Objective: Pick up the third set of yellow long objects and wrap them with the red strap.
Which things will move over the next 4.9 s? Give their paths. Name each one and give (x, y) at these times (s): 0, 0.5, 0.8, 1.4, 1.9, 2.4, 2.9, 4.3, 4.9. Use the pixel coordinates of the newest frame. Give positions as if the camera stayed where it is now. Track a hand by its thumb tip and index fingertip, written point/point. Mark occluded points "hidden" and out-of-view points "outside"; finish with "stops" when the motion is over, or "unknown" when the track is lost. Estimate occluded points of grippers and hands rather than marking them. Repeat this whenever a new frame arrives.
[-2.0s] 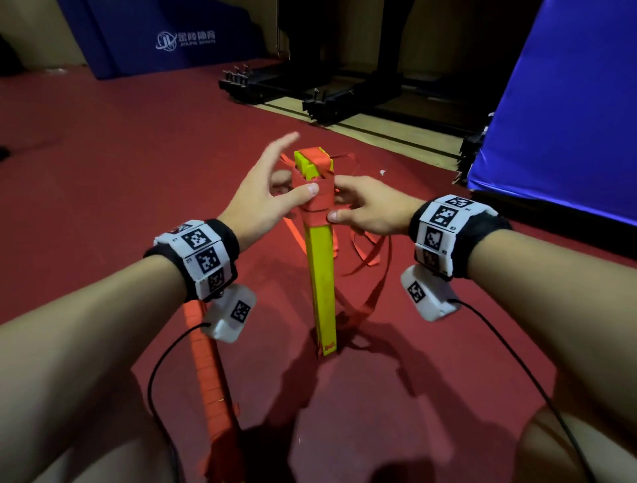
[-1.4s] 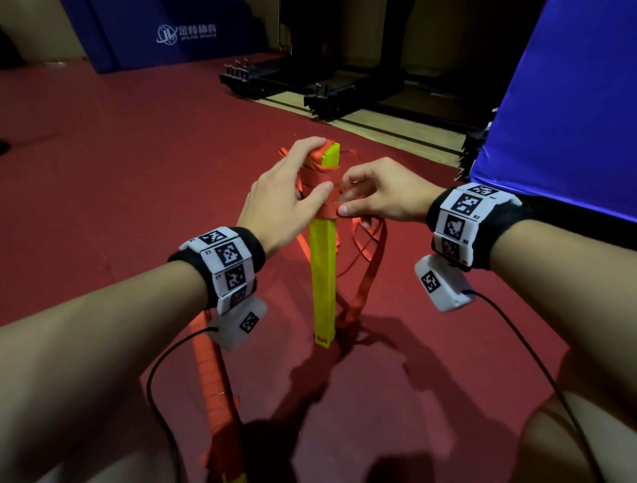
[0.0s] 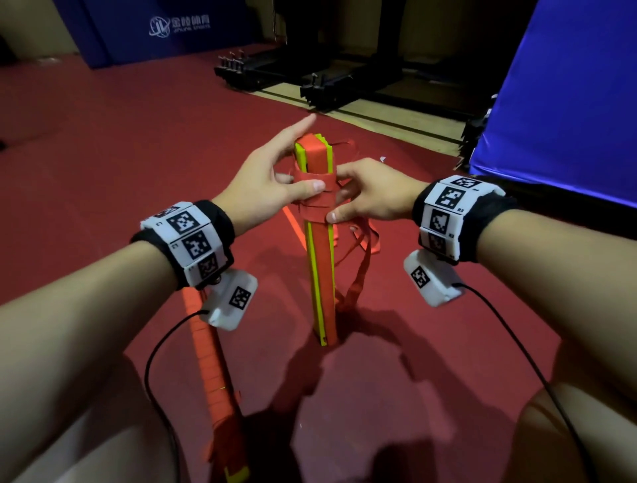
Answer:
bundle of yellow slats: (320, 242) (316, 241) (327, 242) (324, 241) (326, 250) (322, 251) (316, 266) (351, 291) (336, 307)
long red strap: (317, 199) (319, 201) (329, 199) (330, 183) (320, 207) (319, 199) (320, 208) (361, 241) (341, 256)
left hand: (319, 186)/(312, 119) (328, 184)/(308, 127) (329, 199)/(327, 120) (351, 195)/(339, 124) (322, 203)/(341, 126) (324, 186)/(327, 131) (310, 167)/(329, 122) (355, 255)/(343, 224) (343, 271)/(311, 254)
right hand: (330, 221)/(329, 200) (328, 226)/(335, 201) (328, 227)/(326, 203) (337, 225)/(340, 204) (335, 230)/(335, 216) (323, 225)/(329, 210) (321, 238)/(330, 228) (356, 270)/(355, 258) (357, 285)/(345, 272)

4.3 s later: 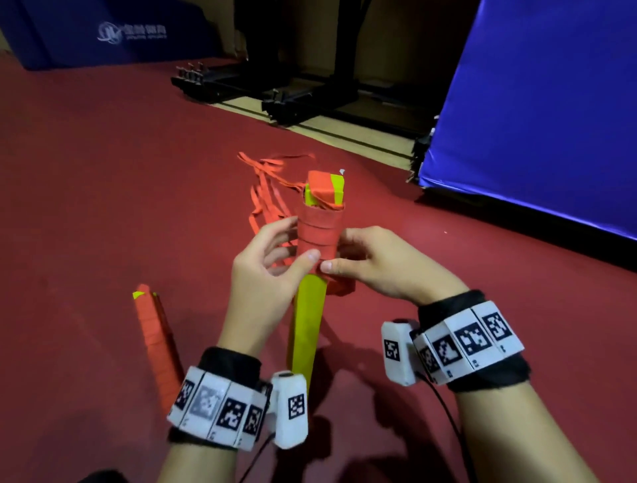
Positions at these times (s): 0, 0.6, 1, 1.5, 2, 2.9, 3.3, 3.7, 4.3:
bundle of yellow slats: (312, 284) (298, 300) (288, 297) (281, 292) (291, 295) (308, 325) (297, 328) (290, 318) (297, 312)
long red strap: (320, 237) (301, 251) (296, 247) (282, 238) (301, 249) (307, 265) (293, 272) (285, 263) (294, 258)
left hand: (315, 251)/(302, 221) (303, 263)/(273, 248) (287, 259)/(274, 240) (292, 255)/(255, 228) (288, 254)/(281, 237) (321, 284)/(298, 257) (294, 281)/(292, 254) (287, 272)/(284, 250) (292, 273)/(256, 223)
right hand: (316, 264)/(315, 254) (317, 280)/(306, 268) (295, 285)/(305, 267) (295, 280)/(293, 260) (296, 284)/(323, 264) (302, 310)/(330, 288) (309, 317)/(323, 313) (314, 315)/(324, 312) (307, 295)/(315, 288)

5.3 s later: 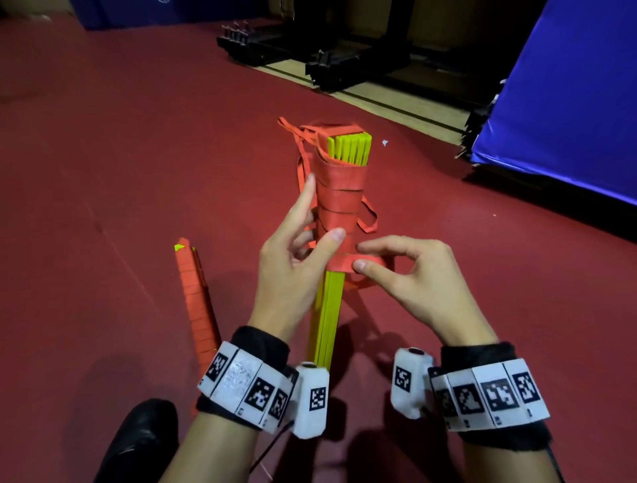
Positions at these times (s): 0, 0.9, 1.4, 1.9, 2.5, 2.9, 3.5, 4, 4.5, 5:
bundle of yellow slats: (333, 275) (346, 272) (346, 286) (341, 274) (334, 282) (338, 286) (326, 292) (324, 280) (325, 282) (320, 278)
long red strap: (339, 214) (366, 227) (353, 220) (343, 217) (341, 217) (344, 222) (337, 222) (335, 227) (334, 229) (327, 228)
left hand: (336, 234)/(308, 177) (350, 250)/(330, 196) (364, 243)/(332, 194) (341, 242)/(326, 201) (341, 245)/(300, 183) (337, 253)/(307, 192) (346, 258)/(308, 189) (332, 258)/(289, 189) (327, 257)/(289, 192) (327, 257)/(303, 202)
right hand: (357, 263)/(358, 245) (367, 279)/(372, 236) (352, 275)/(355, 249) (361, 289)/(369, 284) (347, 273)/(354, 256) (357, 281)/(358, 280) (338, 282)/(351, 263) (341, 288)/(345, 274) (340, 291)/(352, 264) (336, 285)/(338, 273)

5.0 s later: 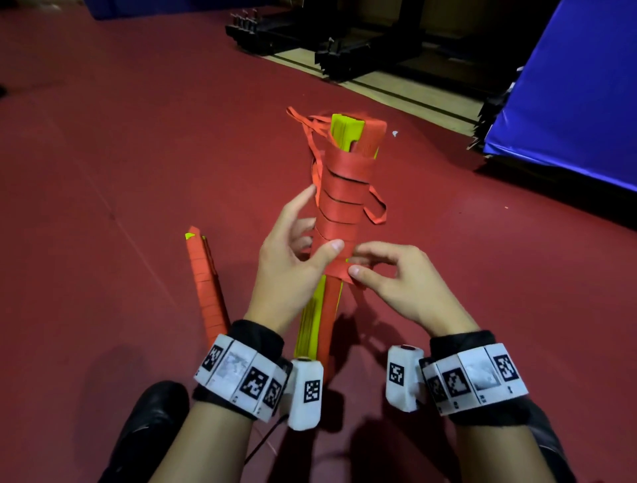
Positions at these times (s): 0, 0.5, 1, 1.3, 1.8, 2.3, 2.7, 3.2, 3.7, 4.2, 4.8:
bundle of yellow slats: (331, 264) (330, 264) (318, 246) (320, 242) (324, 260) (322, 258) (334, 257) (331, 258) (330, 250) (328, 251) (331, 258)
long red strap: (339, 214) (338, 214) (325, 207) (330, 203) (322, 209) (317, 204) (337, 209) (333, 208) (335, 203) (337, 213) (335, 216)
left hand: (339, 243)/(316, 188) (334, 244)/(306, 191) (337, 240)/(312, 190) (334, 243)/(303, 193) (320, 247)/(315, 218) (317, 233)/(283, 173) (329, 236)/(316, 188) (329, 246)/(303, 194) (355, 252)/(315, 194) (335, 255)/(310, 198) (333, 249)/(319, 209)
right hand: (347, 271)/(349, 260) (350, 270)/(352, 269) (329, 271)/(337, 260) (330, 276)/(337, 257) (326, 283)/(335, 258) (347, 274)/(350, 275) (346, 269)/(347, 259) (348, 270)/(351, 264) (347, 268)/(345, 252) (348, 290)/(348, 282) (337, 288)/(335, 274)

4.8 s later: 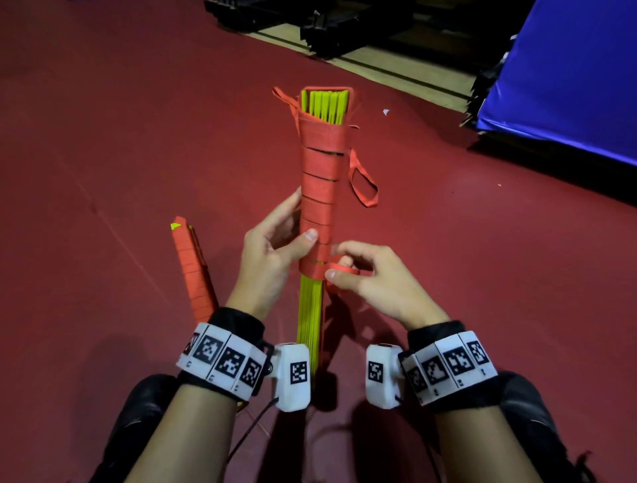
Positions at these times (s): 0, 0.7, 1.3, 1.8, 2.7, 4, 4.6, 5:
bundle of yellow slats: (317, 244) (322, 251) (317, 242) (315, 242) (318, 265) (309, 262) (310, 269) (303, 261)
long red strap: (320, 199) (326, 205) (325, 201) (322, 202) (318, 209) (313, 216) (321, 220) (307, 216)
left hand: (317, 234)/(303, 192) (312, 244)/(298, 193) (330, 243)/(277, 173) (320, 249)/(299, 188) (324, 258)/(289, 195) (303, 275)/(307, 228) (317, 268)/(308, 235) (302, 265)/(295, 237)
right hand: (324, 275)/(323, 259) (336, 270)/(331, 258) (333, 276)/(335, 269) (328, 278)/(335, 287) (339, 282)/(339, 279) (328, 307)/(332, 297) (312, 297)/(323, 293) (310, 302)/(314, 295)

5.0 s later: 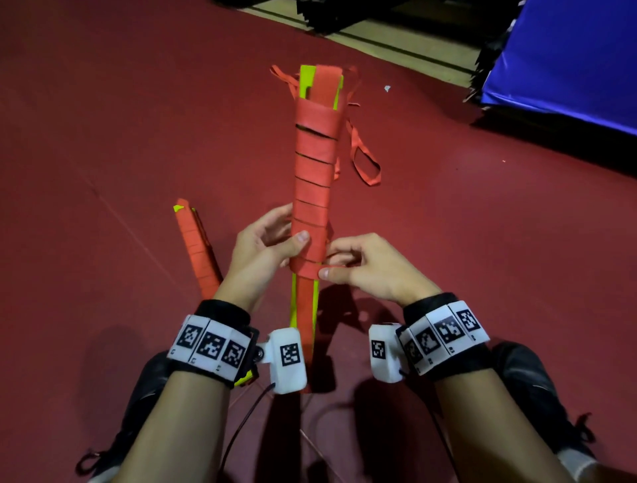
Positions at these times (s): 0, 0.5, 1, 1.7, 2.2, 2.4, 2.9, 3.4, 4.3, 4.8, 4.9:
bundle of yellow slats: (311, 234) (321, 232) (314, 235) (326, 234) (325, 231) (318, 232) (316, 234) (322, 234) (307, 233) (291, 229) (285, 234)
long red strap: (314, 189) (327, 188) (302, 191) (325, 187) (328, 185) (320, 186) (319, 188) (328, 191) (300, 186) (266, 193) (258, 199)
left hand: (309, 238)/(301, 211) (340, 238)/(320, 205) (311, 249)/(314, 219) (336, 233)/(321, 207) (335, 246)/(312, 197) (322, 248)/(304, 202) (320, 252)/(302, 201) (326, 254)/(311, 205) (319, 248)/(276, 192) (311, 243)/(251, 207) (307, 243)/(243, 209)
right hand: (319, 274)/(322, 268) (330, 269)/(332, 258) (329, 274)/(331, 260) (340, 272)/(344, 253) (332, 275)/(337, 261) (330, 273)/(329, 255) (320, 276)/(326, 273) (332, 273)/(338, 271) (339, 291)/(352, 251) (376, 359)/(384, 336) (375, 358)/(385, 339)

